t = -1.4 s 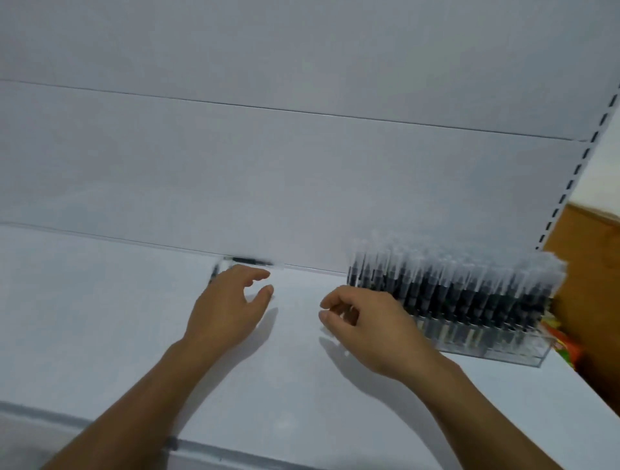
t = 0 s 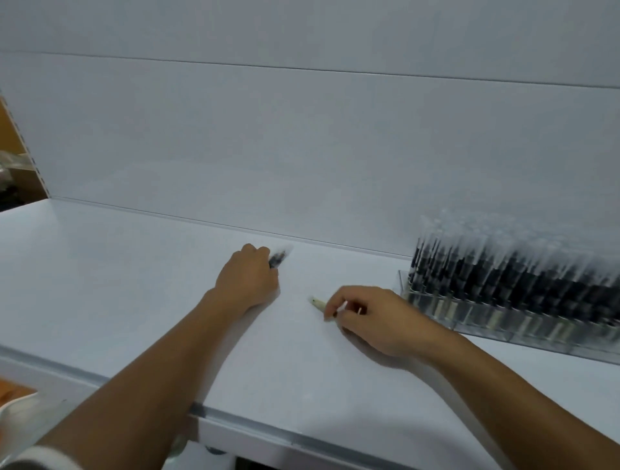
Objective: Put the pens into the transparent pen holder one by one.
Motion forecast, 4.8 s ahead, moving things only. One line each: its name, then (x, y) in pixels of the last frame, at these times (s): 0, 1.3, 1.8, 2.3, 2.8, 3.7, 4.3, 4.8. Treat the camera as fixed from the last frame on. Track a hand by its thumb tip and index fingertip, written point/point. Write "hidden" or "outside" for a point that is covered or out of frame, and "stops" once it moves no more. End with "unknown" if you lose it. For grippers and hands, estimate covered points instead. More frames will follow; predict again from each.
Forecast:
black pen with clear cap: (327, 309) outside outside outside hidden hidden hidden hidden
black pen with clear cap: (271, 262) outside (611, 305) outside outside outside outside hidden
black pen with clear cap: (274, 260) (615, 297) (580, 297) (600, 307) (600, 307) outside (617, 322) outside
left hand: (269, 263)/(264, 263) (616, 309)/outside (575, 309)/(588, 319) (593, 318)/(616, 331) (593, 316)/(615, 328) outside (606, 331)/outside outside
right hand: (338, 309)/(324, 316) outside outside outside (605, 307)/(617, 305) outside outside outside

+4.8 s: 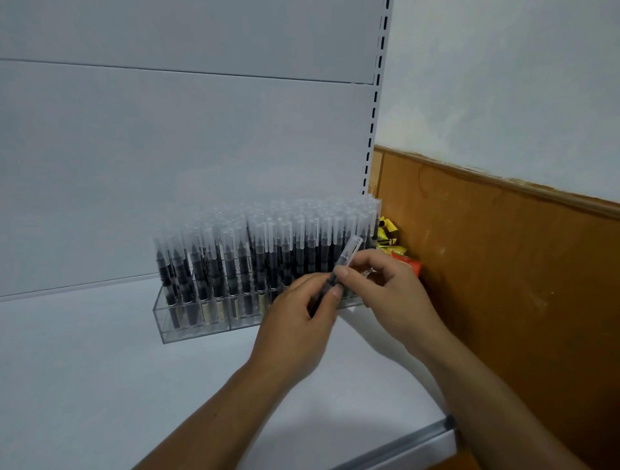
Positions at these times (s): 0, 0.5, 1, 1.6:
black pen with clear cap: (334, 276) (407, 222) (370, 253) (371, 253)
left hand: (339, 284)/(351, 276) (339, 311)/(338, 278) (340, 317)/(338, 277) (337, 319)/(339, 271)
right hand: (338, 269)/(339, 273) (410, 208)/(412, 209) (365, 245)/(371, 241) (364, 250)/(372, 248)

